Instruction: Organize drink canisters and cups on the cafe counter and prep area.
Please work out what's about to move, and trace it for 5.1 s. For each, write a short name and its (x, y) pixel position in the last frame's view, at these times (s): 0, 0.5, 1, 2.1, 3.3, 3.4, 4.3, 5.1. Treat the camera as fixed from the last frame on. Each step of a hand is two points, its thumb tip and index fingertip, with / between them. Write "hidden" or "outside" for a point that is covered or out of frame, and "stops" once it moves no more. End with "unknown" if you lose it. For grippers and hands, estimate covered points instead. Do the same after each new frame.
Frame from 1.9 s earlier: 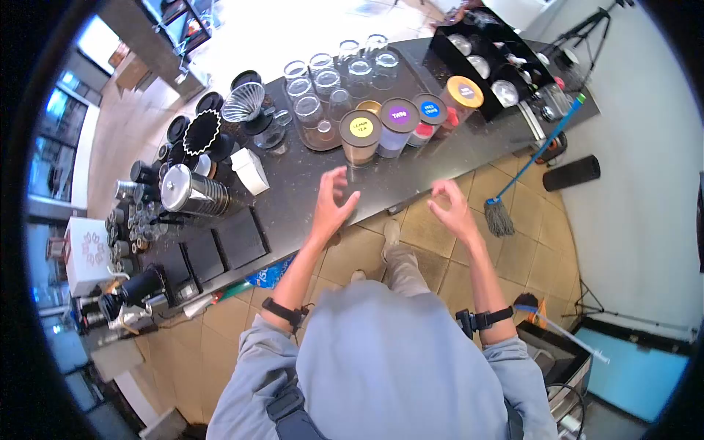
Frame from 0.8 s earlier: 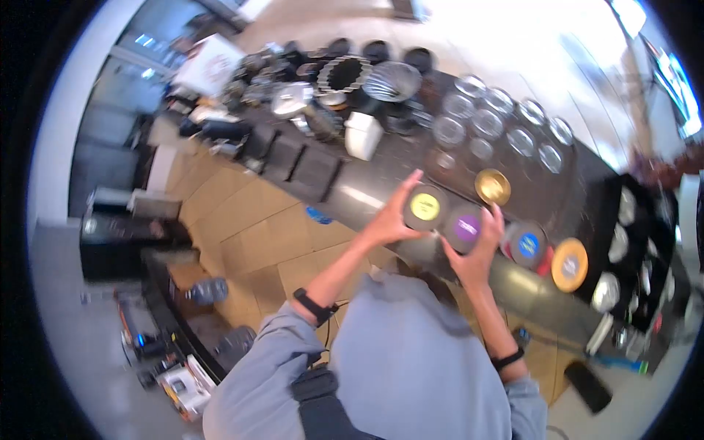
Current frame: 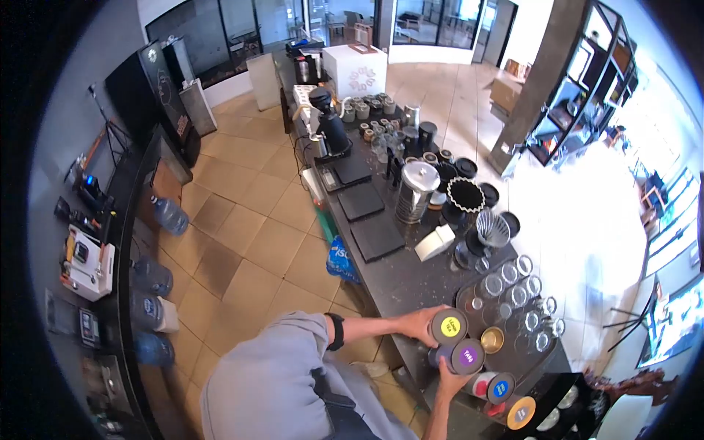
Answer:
Lemon Tea canister with yellow label: (448, 328) (305, 301) (196, 271) (190, 160) (246, 81) (251, 77) (282, 62) (292, 61)
Taro canister with purple label: (463, 356) (349, 324) (227, 266) (203, 149) (261, 74) (264, 72) (284, 66) (312, 33)
left hand: (438, 347)/(457, 313) (301, 324)/(304, 286) (199, 288)/(191, 261) (190, 164)/(187, 156) (245, 85)/(247, 81) (249, 80)/(252, 77) (279, 64)/(285, 61) (287, 62)/(294, 59)
right hand: (441, 359)/(480, 357) (326, 336)/(365, 315) (220, 288)/(230, 253) (194, 159)/(205, 144) (252, 77)/(267, 71) (255, 75)/(271, 69) (277, 66)/(292, 64) (303, 37)/(315, 33)

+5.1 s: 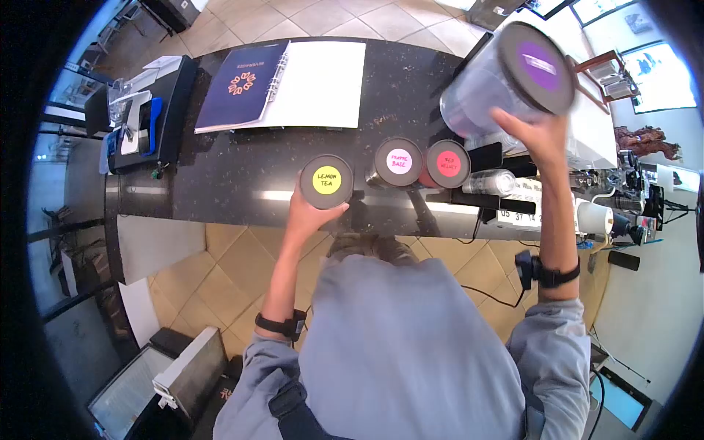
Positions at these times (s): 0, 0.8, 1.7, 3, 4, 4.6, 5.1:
Lemon Tea canister with yellow label: (327, 184) (320, 161) (323, 152) (331, 141) (560, 315) hidden hidden
Taro canister with purple label: (512, 79) (434, 100) (444, 107) (445, 117) (593, 251) hidden hidden
left hand: (346, 206)/(320, 173) (339, 189)/(318, 150) (342, 182)/(319, 135) (339, 179)/(341, 118) (558, 316)/(561, 313) (548, 281)/(546, 277) (561, 265)/(557, 261)
right hand: (487, 119)/(510, 71) (426, 120)/(444, 81) (438, 126)/(461, 88) (443, 133)/(453, 92) (517, 331)/(512, 326) (515, 344)/(512, 341) (549, 334)/(547, 332)

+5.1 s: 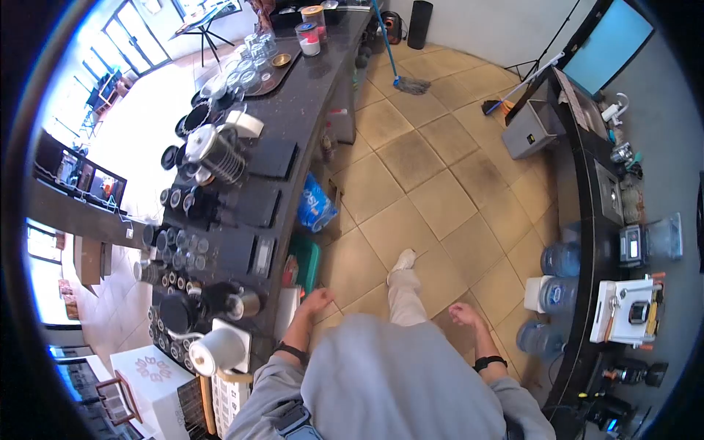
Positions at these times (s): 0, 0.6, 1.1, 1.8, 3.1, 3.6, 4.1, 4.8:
Oreo Crumb canister with blue label: (308, 38) (308, 38) (308, 38) (305, 39) (389, 92) (472, 181) (462, 311) outside
Dark Chocolate canister with wooden lid: (315, 21) (315, 21) (315, 21) (312, 18) (358, 62) (438, 162) (421, 325) outside
left hand: (332, 297)/(330, 298) (361, 177)/(363, 181) (336, 49)/(330, 46) (319, 31)/(294, 36) (398, 73)/(380, 96) (467, 152)/(475, 192) (455, 286)/(463, 328) outside
right hand: (449, 311)/(448, 310) (461, 166)/(459, 168) (403, 50)/(402, 49) (323, 20)/(308, 14) (382, 62)/(343, 65) (455, 142)/(423, 173) (439, 294)/(405, 345) outside

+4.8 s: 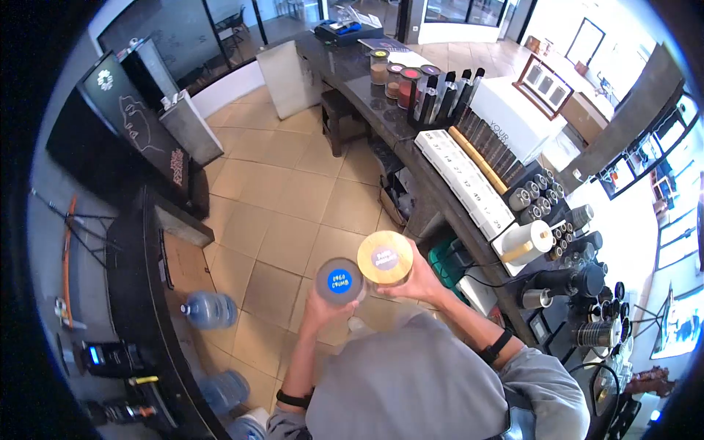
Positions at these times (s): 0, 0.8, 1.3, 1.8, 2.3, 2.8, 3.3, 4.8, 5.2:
Oreo Crumb canister with blue label: (340, 283) (327, 104) (347, 36) (378, 14) (409, 29) (418, 47) (420, 53) (419, 69) (417, 69)
Dark Chocolate canister with wooden lid: (385, 260) (364, 78) (379, 20) (430, 14) (446, 49) (446, 60) (446, 57) stops
left hand: (359, 304)/(334, 272) (334, 115)/(325, 96) (343, 42)/(351, 33) (374, 18)/(380, 12) (408, 33)/(413, 27) (414, 48)/(422, 45) (416, 54)/(426, 49) (411, 68)/(426, 62) (407, 67)/(427, 62)
right hand: (381, 296)/(393, 239) (356, 98)/(373, 78) (371, 38)/(396, 30) (430, 23)/(449, 20) (441, 53)/(465, 58) (441, 68)/(463, 71) (439, 67)/(461, 69) (437, 68)/(453, 62) (436, 69)/(453, 62)

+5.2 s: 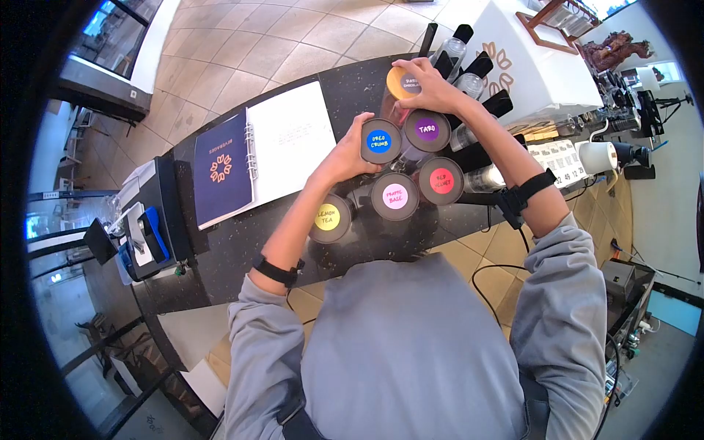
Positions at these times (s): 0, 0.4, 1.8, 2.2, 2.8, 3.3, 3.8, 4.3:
Lemon Tea canister with yellow label: (329, 218) (329, 218) (289, 209) (300, 96) (360, 91) (366, 101) stops
left hand: (381, 168)/(370, 115) (379, 174)/(373, 120) (287, 245)/(290, 157) (295, 116)/(311, 30) (368, 102)/(372, 58) (376, 118)/(380, 74) (376, 124)/(354, 75) (378, 122)/(353, 76)

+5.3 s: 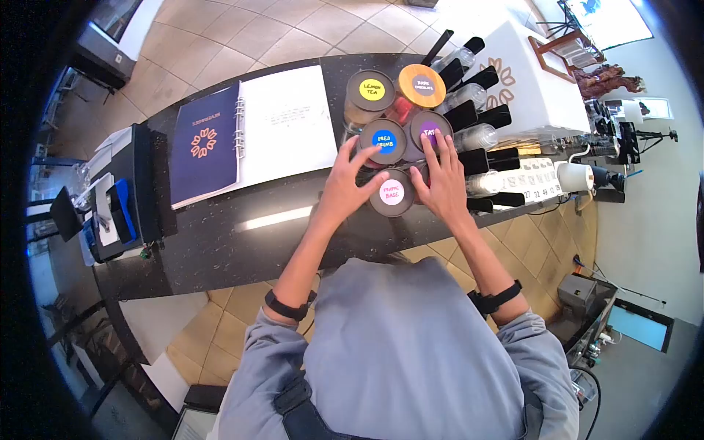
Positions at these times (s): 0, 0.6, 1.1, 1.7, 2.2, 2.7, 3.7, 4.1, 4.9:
left hand: (382, 174)/(375, 143) (387, 190)/(368, 154) (407, 216)/(390, 184) (407, 214)/(391, 183) (403, 196)/(389, 166) (395, 167)/(384, 134) (381, 103)/(358, 75) (382, 105)/(358, 77) (384, 108)/(360, 80)
right hand: (414, 171)/(427, 134) (422, 175)/(438, 143) (432, 207)/(438, 183) (434, 207)/(436, 183) (438, 202)/(444, 172) (418, 175)/(427, 145) (408, 105)/(407, 65) stops

